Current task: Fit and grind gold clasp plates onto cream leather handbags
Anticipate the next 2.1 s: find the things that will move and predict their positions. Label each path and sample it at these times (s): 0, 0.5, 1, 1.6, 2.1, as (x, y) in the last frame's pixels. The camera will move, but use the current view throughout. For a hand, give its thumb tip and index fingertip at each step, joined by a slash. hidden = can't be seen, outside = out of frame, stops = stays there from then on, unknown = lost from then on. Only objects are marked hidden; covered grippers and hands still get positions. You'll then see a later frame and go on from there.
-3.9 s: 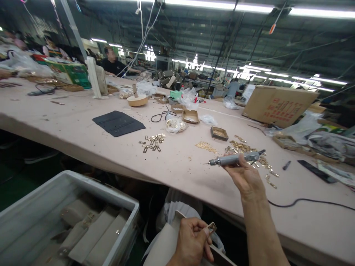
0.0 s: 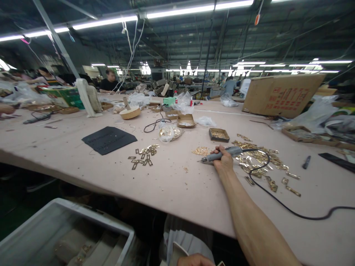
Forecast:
grey electric rotary tool: (223, 154) (224, 153) (233, 155) outside outside
right hand: (223, 142)/(222, 148) (223, 142)/(223, 148) (231, 141)/(233, 147) (276, 251)/(280, 257) outside

